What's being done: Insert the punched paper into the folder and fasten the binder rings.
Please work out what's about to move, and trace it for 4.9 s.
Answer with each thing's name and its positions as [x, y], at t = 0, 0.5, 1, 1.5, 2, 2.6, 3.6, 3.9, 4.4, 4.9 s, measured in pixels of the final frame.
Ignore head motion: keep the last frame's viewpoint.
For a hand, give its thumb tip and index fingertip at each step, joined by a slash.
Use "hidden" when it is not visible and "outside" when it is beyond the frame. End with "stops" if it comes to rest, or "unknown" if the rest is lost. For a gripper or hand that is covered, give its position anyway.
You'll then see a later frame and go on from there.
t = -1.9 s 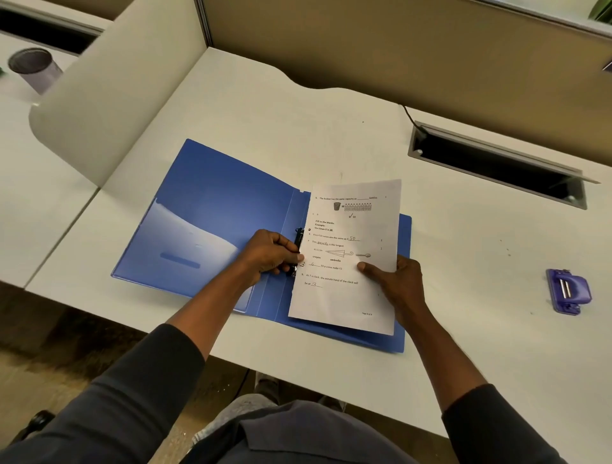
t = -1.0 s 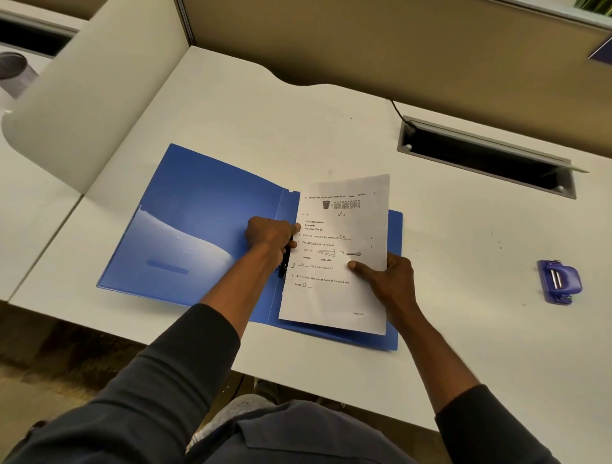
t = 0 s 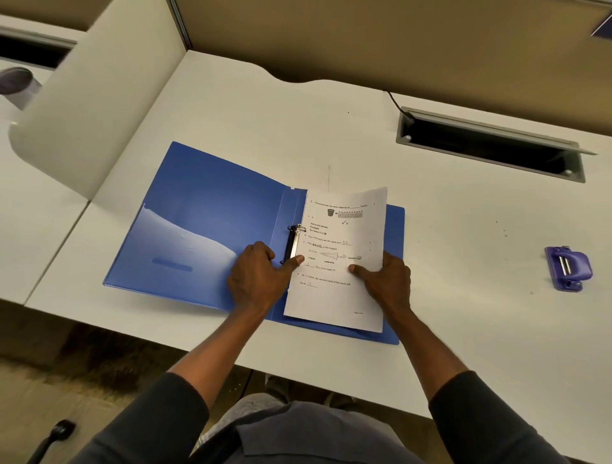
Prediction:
left hand: [300, 256]/[271, 260] [297, 271]/[274, 268] [296, 266]/[280, 257] [302, 259]/[277, 263] [301, 260]/[281, 266] [300, 262]/[283, 268] [296, 245]/[279, 252] [287, 248]/[279, 248] [291, 241]/[281, 233] [301, 249]/[292, 249]
right hand: [350, 264]/[367, 255] [337, 263]/[339, 234] [309, 268]/[303, 247] [308, 267]/[304, 248] [309, 266]/[308, 235] [309, 266]/[314, 229] [327, 267]/[323, 241] [327, 272]/[324, 248] [329, 273]/[324, 249] [327, 271]/[316, 233]

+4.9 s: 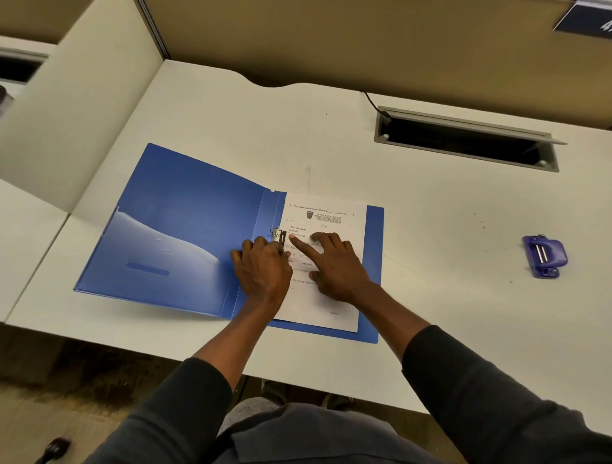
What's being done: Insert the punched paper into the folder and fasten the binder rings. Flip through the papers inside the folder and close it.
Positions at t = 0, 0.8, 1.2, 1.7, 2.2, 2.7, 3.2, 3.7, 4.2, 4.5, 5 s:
stack of punched printed papers: [318, 261] [318, 261] [318, 261] [318, 261] [318, 261] [318, 261] [318, 261] [415, 307] [414, 307] [415, 302] [420, 307]
left hand: [283, 251]/[274, 251] [273, 287]/[265, 265] [272, 274]/[264, 265] [267, 268]/[262, 267] [273, 273]/[264, 265] [319, 305]/[311, 282] [371, 340]/[361, 307] [373, 341]/[363, 310] [376, 338]/[366, 306] [413, 327]/[402, 306] [438, 297]/[424, 306]
right hand: [310, 272]/[297, 234] [305, 269]/[284, 234] [307, 271]/[282, 237] [306, 271]/[281, 237] [307, 271]/[283, 236] [352, 292]/[342, 265] [412, 324]/[407, 294] [439, 331]/[476, 318] [440, 333]/[466, 331] [440, 338]/[465, 326] [414, 343]/[452, 321]

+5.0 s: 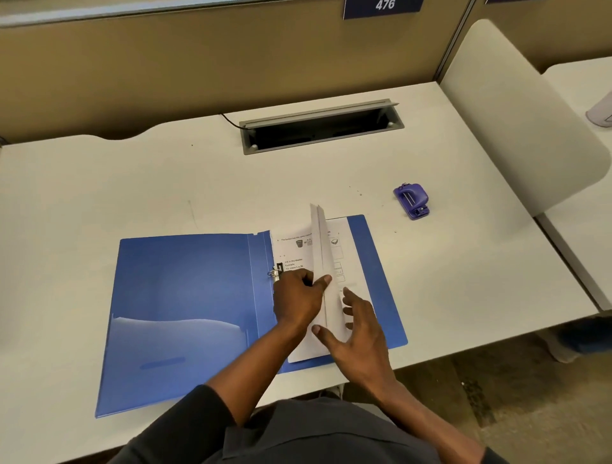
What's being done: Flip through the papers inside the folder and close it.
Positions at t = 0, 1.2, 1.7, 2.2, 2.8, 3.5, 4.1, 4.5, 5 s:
stack of punched printed papers: [321, 287] [313, 288] [315, 289] [300, 293] [311, 291] [302, 294] [298, 292] [300, 292] [313, 292]
left hand: [327, 272]/[321, 285] [286, 285]/[292, 279] [294, 271]/[291, 280] [245, 284]/[224, 264] [276, 274]/[270, 275] [252, 281]/[247, 279] [246, 282]/[226, 257] [254, 286]/[253, 280] [287, 273]/[281, 282]
right hand: [314, 323]/[345, 288] [344, 303]/[352, 288] [325, 312]/[331, 301] [363, 306]/[372, 296] [279, 321]/[288, 307] [343, 299]/[367, 295] [351, 296]/[368, 291] [352, 294]/[364, 298] [293, 315]/[302, 312]

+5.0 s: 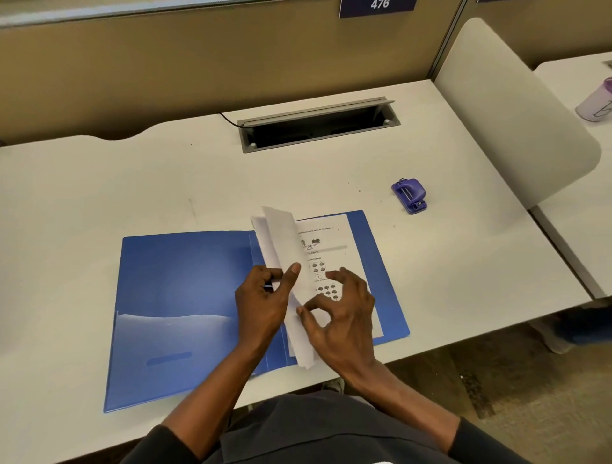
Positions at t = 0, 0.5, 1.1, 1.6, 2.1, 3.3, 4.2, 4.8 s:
stack of punched printed papers: [316, 285] [301, 291] [303, 290] [296, 286] [272, 286] [308, 289] stops
left hand: [290, 266]/[284, 275] [250, 271]/[249, 282] [260, 273]/[257, 283] [256, 268]/[255, 275] [248, 264]/[258, 277] [271, 269]/[251, 258] [275, 260]/[266, 271] [244, 251]/[256, 265]
right hand: [298, 307]/[306, 304] [354, 295]/[370, 286] [345, 282]/[358, 284] [342, 278]/[348, 279] [277, 300]/[284, 292] [373, 271]/[363, 283] [359, 283]/[361, 284] [375, 283]/[366, 289]

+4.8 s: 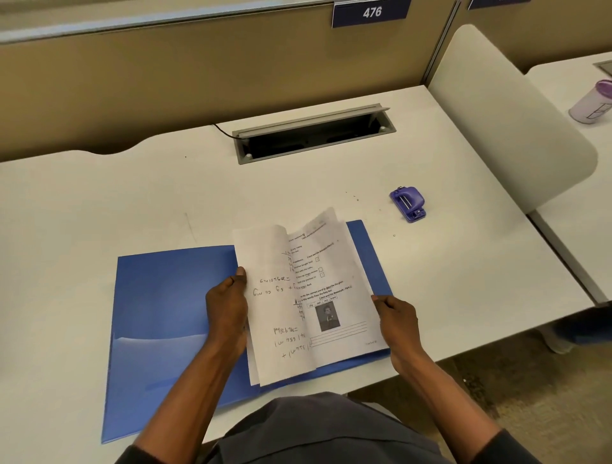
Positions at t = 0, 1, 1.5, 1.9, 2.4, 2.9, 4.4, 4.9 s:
blue ring binder folder: [252, 321] [252, 321] [252, 321] [252, 321] [254, 319] [255, 309] [315, 293] [235, 273]
stack of punched printed papers: [308, 301] [317, 301] [328, 295] [328, 295] [328, 295] [328, 295] hidden hidden
left hand: [243, 269]/[255, 283] [275, 280]/[258, 288] [260, 269]/[254, 291] [202, 276]/[190, 299] [149, 281]/[108, 315] [156, 240]/[153, 251] [287, 332]/[283, 284] [203, 315]/[199, 269]
right hand: [376, 296]/[368, 301] [387, 287]/[371, 305] [393, 282]/[381, 294] [370, 301]/[378, 297] [358, 303]/[367, 289] [364, 290]/[371, 287] [341, 328]/[349, 281] [263, 303]/[266, 259]

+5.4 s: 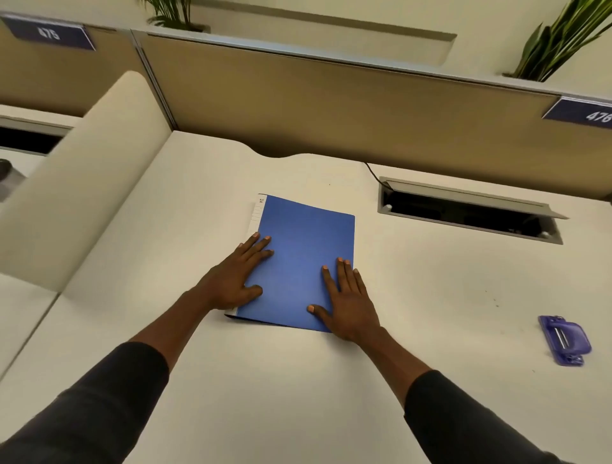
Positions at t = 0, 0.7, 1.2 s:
blue ring binder folder: [298, 263] [294, 221] [296, 223]
left hand: [259, 285]/[270, 248] [262, 238]/[270, 210] [274, 246]/[281, 198]
right hand: [311, 303]/[328, 265] [307, 257]/[323, 225] [345, 239]/[352, 211]

